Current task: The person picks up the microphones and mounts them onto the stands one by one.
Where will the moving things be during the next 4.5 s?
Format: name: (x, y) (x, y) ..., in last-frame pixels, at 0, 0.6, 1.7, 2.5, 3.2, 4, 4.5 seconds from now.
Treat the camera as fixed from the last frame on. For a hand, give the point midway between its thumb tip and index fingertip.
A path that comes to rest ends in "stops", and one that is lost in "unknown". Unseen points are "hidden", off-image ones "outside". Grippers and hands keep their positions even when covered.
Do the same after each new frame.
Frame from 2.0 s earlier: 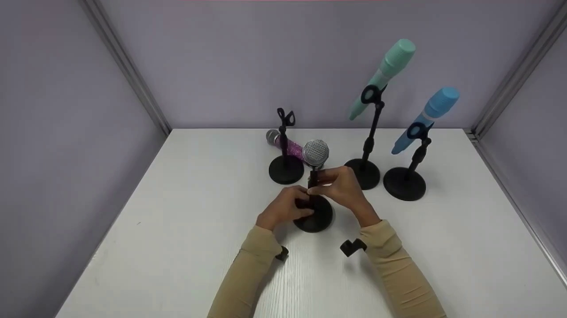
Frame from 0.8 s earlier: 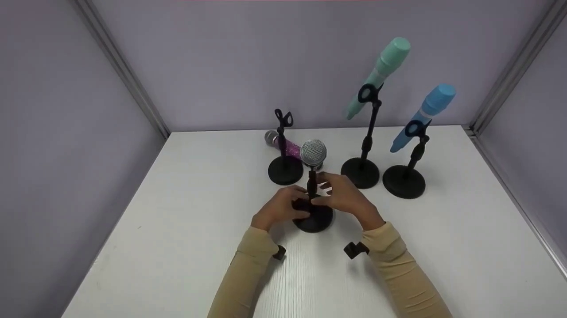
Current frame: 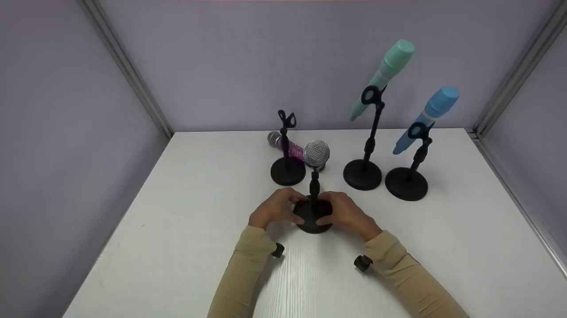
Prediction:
black stand with silver microphone: (315, 190) (314, 190) (325, 174) (332, 165) (333, 164) stops
left hand: (304, 211) (305, 211) (317, 200) (323, 190) (318, 190) (278, 182) (263, 178)
right hand: (316, 211) (317, 209) (328, 194) (335, 184) (337, 188) (303, 180) (301, 161)

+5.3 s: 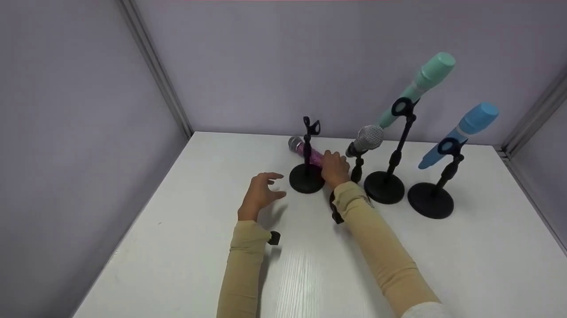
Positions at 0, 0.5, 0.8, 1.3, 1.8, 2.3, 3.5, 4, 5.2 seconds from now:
pink glitter microphone: (313, 156) (313, 156) (317, 155) (319, 155) (320, 168) (323, 172) (326, 179) (328, 179) (339, 186)
black microphone stand with clip: (307, 157) (307, 157) (307, 157) (307, 157) (307, 157) (307, 157) (307, 157) (307, 158) (304, 177)
left hand: (283, 185) (281, 185) (282, 185) (283, 186) (285, 186) (286, 187) (302, 174) (305, 174) (301, 194)
right hand: (325, 163) (324, 162) (323, 168) (324, 173) (319, 178) (317, 181) (323, 193) (326, 195) (335, 183)

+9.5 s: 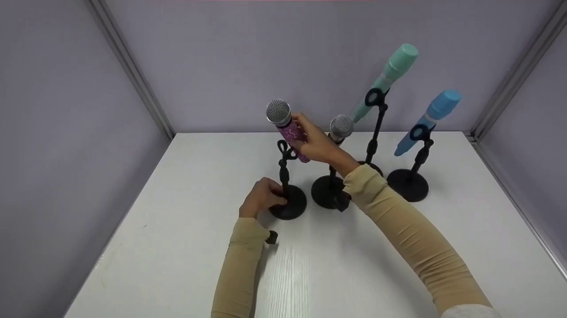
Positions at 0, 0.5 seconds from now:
right hand: (286, 130) (280, 141)

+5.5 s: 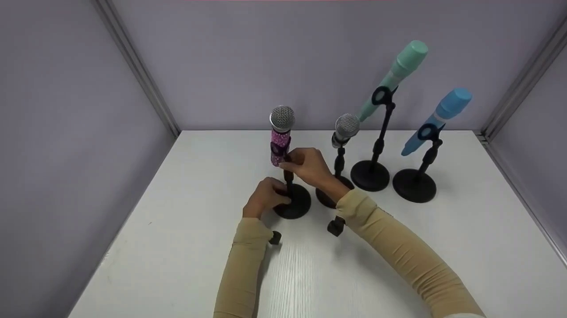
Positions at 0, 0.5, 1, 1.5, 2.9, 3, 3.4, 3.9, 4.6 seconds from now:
pink glitter microphone: (281, 137) (280, 129) (275, 121) (275, 110) (276, 106) stops
black microphone stand with clip: (289, 178) (288, 175) (288, 173) (289, 170) stops
left hand: (288, 198) (288, 198) (288, 197) (288, 197) (292, 167) stops
right hand: (281, 164) (281, 157) (280, 150) (280, 142) (280, 138) stops

